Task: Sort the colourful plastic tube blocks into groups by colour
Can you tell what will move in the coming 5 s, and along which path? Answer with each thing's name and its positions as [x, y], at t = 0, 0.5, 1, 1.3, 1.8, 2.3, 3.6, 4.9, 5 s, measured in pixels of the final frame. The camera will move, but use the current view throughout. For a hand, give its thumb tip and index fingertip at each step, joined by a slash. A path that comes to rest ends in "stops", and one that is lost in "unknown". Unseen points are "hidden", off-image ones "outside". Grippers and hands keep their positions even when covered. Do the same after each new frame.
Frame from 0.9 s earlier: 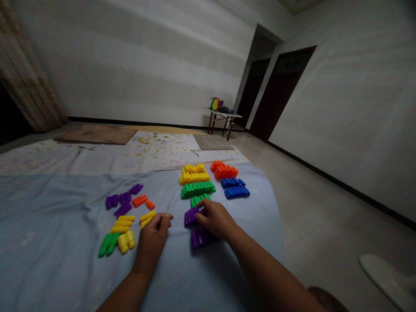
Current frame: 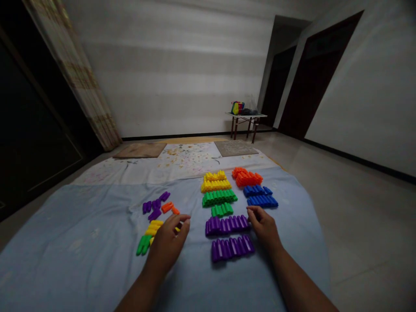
purple tube block: [155, 215] [168, 208] [181, 201] [191, 204] [190, 200] [211, 203] hidden hidden hidden
purple tube block: [164, 197] [164, 197] [164, 197] [164, 197] [164, 197] [164, 197] [166, 194] [217, 208] [229, 214]

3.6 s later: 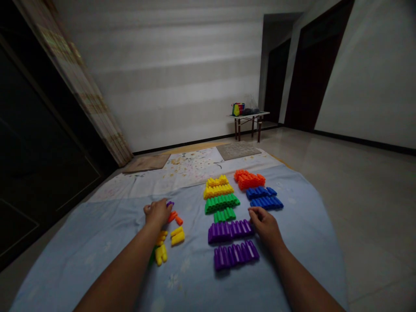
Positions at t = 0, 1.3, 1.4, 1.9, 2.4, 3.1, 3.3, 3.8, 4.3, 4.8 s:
purple tube block: [170, 205] [218, 215] [230, 220] hidden hidden hidden hidden hidden hidden hidden
yellow two-tube block: [177, 236] [177, 236] [177, 236] [177, 236] [177, 236] [190, 234] [191, 234] [194, 208] [215, 176] hidden
left hand: [171, 205]/[168, 202] [219, 222]/[216, 211] [231, 229]/[228, 216] [238, 236]/[231, 218] [187, 234]/[183, 220] [196, 237]/[190, 229] [191, 244]/[190, 224] [194, 213]/[195, 203] [217, 179]/[215, 170] [216, 179]/[216, 173]

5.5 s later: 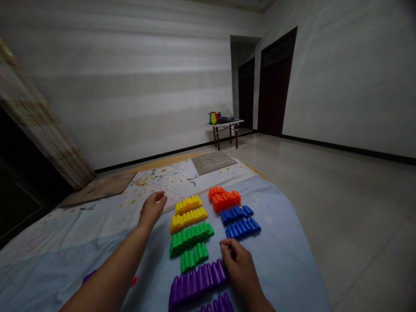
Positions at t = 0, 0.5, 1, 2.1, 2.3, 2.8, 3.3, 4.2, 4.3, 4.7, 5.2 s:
yellow three-tube block: outside outside outside outside outside outside outside [182, 211] [184, 210] hidden hidden
left hand: [165, 197]/[163, 194] [84, 287]/[87, 278] outside outside outside outside outside [180, 211]/[179, 207] [182, 209]/[180, 206] [184, 213]/[182, 212] [160, 261]/[163, 254]
right hand: [222, 246]/[218, 250] [222, 252]/[221, 250] [222, 254]/[222, 250] [224, 251]/[223, 246] [224, 249]/[224, 245] [224, 251]/[225, 246] [224, 248]/[225, 244] [224, 238]/[222, 239] [225, 238]/[222, 239] [224, 237]/[221, 240] [223, 241]/[221, 240]

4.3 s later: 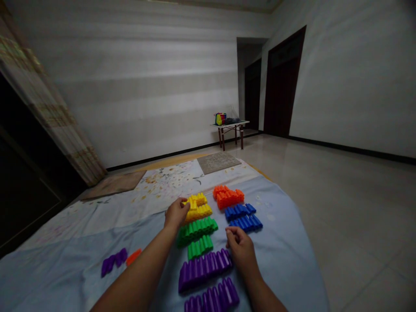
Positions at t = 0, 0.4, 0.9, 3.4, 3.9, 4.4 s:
left hand: [189, 204]/[188, 202] [190, 207]/[188, 207] [170, 246]/[173, 241] [177, 306]/[183, 297] [175, 301]/[183, 296] [176, 299]/[183, 296]

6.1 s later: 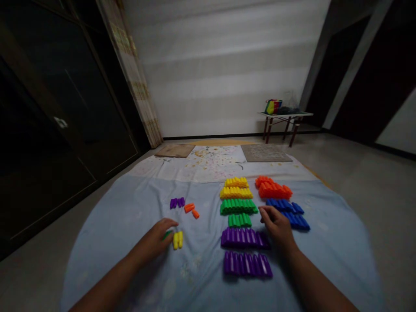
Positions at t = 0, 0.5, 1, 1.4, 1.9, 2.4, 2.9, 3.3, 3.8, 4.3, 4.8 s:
green two-tube block: [167, 236] [175, 221] [207, 219] [208, 219] [209, 216] [226, 201] hidden hidden hidden hidden hidden
yellow two-tube block: [178, 240] [178, 240] [178, 240] [178, 240] [178, 240] [178, 240] [178, 240] [178, 240] [190, 224] [195, 228] [197, 222]
left hand: [173, 235]/[181, 227] [178, 230]/[183, 213] [211, 224]/[211, 210] [203, 222]/[213, 210] [212, 219]/[209, 208] [228, 205]/[230, 190] [203, 193]/[200, 187] [181, 221]/[178, 221] [193, 220]/[188, 222] [195, 229]/[197, 216] [196, 228]/[200, 214]

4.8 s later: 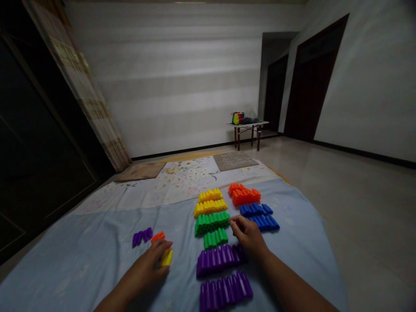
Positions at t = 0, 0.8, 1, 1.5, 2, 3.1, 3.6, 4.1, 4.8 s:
yellow two-tube block: [167, 257] [196, 207] [212, 199] hidden hidden hidden hidden hidden hidden
orange two-tube block: [158, 237] [158, 237] [158, 237] [158, 237] [158, 237] [155, 248] [154, 251] [174, 207] [243, 177]
left hand: [166, 266]/[172, 245] [198, 213]/[196, 205] [215, 204]/[212, 196] [220, 207]/[216, 198] [181, 203]/[178, 201] [158, 252]/[156, 250] [157, 255]/[159, 246] [177, 209]/[173, 206] [245, 179]/[241, 176]

